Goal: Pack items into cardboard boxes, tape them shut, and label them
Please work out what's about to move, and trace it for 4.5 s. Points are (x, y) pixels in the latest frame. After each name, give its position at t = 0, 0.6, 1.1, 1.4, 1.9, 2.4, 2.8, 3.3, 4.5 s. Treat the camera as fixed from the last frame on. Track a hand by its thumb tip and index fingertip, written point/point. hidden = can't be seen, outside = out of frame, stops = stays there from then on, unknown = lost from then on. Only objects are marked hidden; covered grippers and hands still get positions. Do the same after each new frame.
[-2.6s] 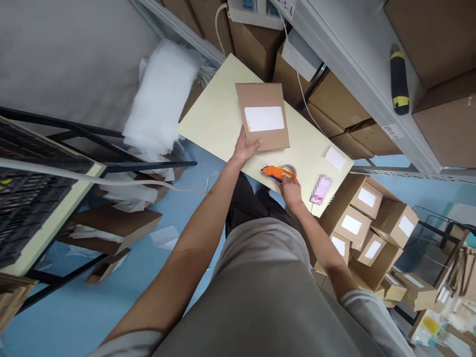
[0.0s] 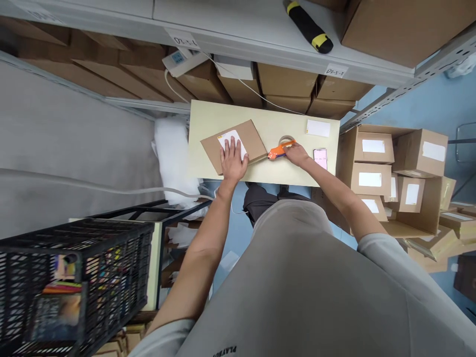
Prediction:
flat cardboard box with white label: (234, 146) (229, 143) (227, 142) (229, 144) (230, 149) (228, 143) (225, 140) (219, 137) (198, 131)
orange and blue tape dispenser: (282, 149) (273, 153) (270, 160) (272, 165) (299, 141) (275, 142) (269, 155) (267, 157) outside
left hand: (251, 154)/(241, 139) (261, 148)/(238, 133) (256, 157)/(236, 134) (255, 162)/(238, 137) (245, 175)/(241, 147) (224, 177)/(235, 152) (222, 173)/(236, 152) (223, 167)/(238, 153) (224, 45)/outside
right hand: (287, 154)/(285, 148) (279, 159)/(277, 155) (276, 165)/(272, 159) (275, 173)/(273, 163) (305, 148)/(304, 142) (280, 149)/(279, 146) (272, 160)/(272, 157) (262, 164)/(265, 161) outside

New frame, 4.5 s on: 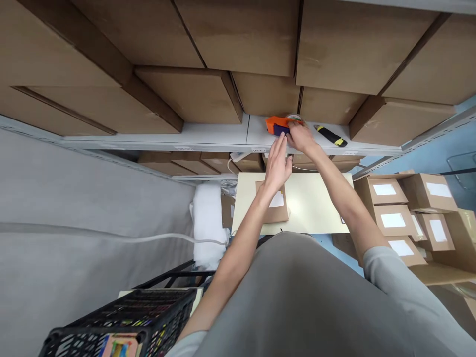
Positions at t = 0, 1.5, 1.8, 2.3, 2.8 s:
flat cardboard box with white label: (273, 202) (272, 198) (272, 198) (270, 201) (291, 196)
left hand: (291, 155)/(289, 134) (285, 210)/(281, 200) (286, 209)/(282, 200) (287, 177)/(281, 174) (274, 187)/(271, 193)
right hand: (285, 131)/(288, 125) (290, 207)/(283, 207) (288, 206)/(279, 206) (294, 213)/(284, 220) (314, 206)/(305, 208)

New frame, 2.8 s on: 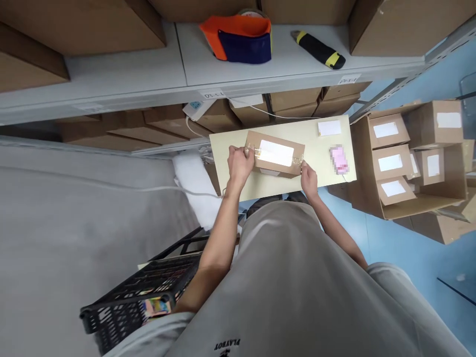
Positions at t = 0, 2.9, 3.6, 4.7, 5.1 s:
white adhesive label: (329, 128) (329, 128) (323, 129) (343, 118) (343, 121)
left hand: (252, 146)/(251, 153) (301, 154)/(300, 145) unknown
right hand: (303, 162)/(294, 165) (308, 142)/(306, 141) (333, 127)/(331, 127) (347, 111)/(341, 117) (356, 111)/(349, 120)

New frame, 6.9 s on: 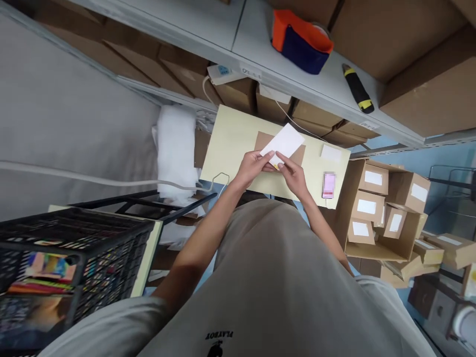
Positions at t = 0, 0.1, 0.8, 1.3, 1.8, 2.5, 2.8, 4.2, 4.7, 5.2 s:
white adhesive label: (283, 145) (276, 141) (238, 156) (271, 139) (290, 143) (294, 139) (289, 142) (246, 162) (247, 173) (244, 166)
left hand: (279, 152)/(275, 158) (270, 153)/(270, 157) (230, 138)/(230, 144) (264, 166)/(266, 151) (279, 159)/(275, 146) (278, 166)/(268, 165) (276, 170)/(268, 169) (237, 161)/(235, 162) unknown
right hand: (278, 164)/(272, 151) (269, 161)/(264, 147) (243, 170)/(249, 164) (277, 159)/(277, 150) (284, 164)/(281, 154) (285, 163)/(282, 150) (282, 166)/(279, 152) (245, 166)/(252, 174) (255, 176)/(257, 183) (257, 173)/(260, 178)

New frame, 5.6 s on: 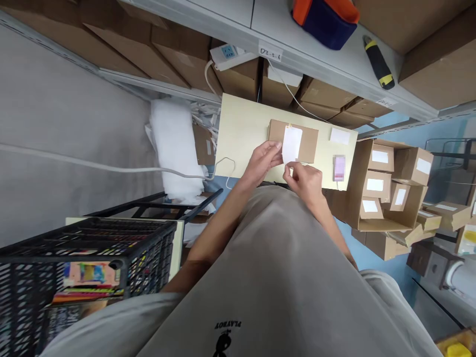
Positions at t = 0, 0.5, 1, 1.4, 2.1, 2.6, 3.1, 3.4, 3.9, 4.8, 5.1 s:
white adhesive label: (292, 145) (299, 149) (306, 153) (294, 153) (295, 138) (291, 141) stops
left hand: (286, 141)/(281, 148) (298, 143)/(286, 152) (306, 148)/(294, 154) (289, 147)/(285, 149) (285, 135)/(283, 136) (283, 138)/(282, 139) (282, 138)/(281, 140) (282, 138)/(281, 140) (282, 139)/(281, 140) (286, 151)/(282, 141) (285, 142)/(282, 141)
right hand: (286, 167)/(285, 171) (300, 164)/(299, 166) (311, 151)/(310, 155) (302, 156)/(301, 161) (302, 136)/(302, 141) (299, 141)/(299, 144) (297, 142)/(298, 145) (298, 142)/(297, 145) (298, 143)/(297, 146) (293, 146)/(296, 146) (293, 141)/(296, 145)

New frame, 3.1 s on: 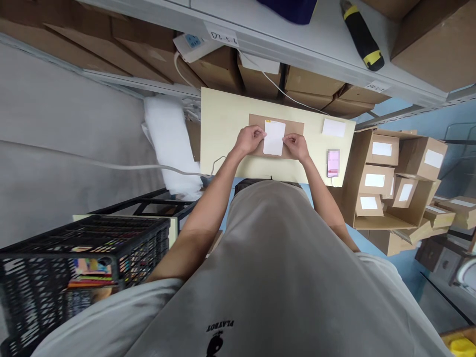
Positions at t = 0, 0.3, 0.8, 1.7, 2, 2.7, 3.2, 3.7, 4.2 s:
left hand: (265, 134)/(264, 136) (265, 134)/(265, 136) (265, 135)/(264, 136) (271, 148)/(265, 138) (270, 138)/(265, 137) (263, 129)/(260, 130) (262, 134)/(265, 135) stops
right hand: (281, 138)/(283, 141) (282, 138)/(283, 142) (282, 139)/(282, 142) (279, 142)/(282, 142) (278, 136)/(282, 141) (281, 128)/(283, 141) stops

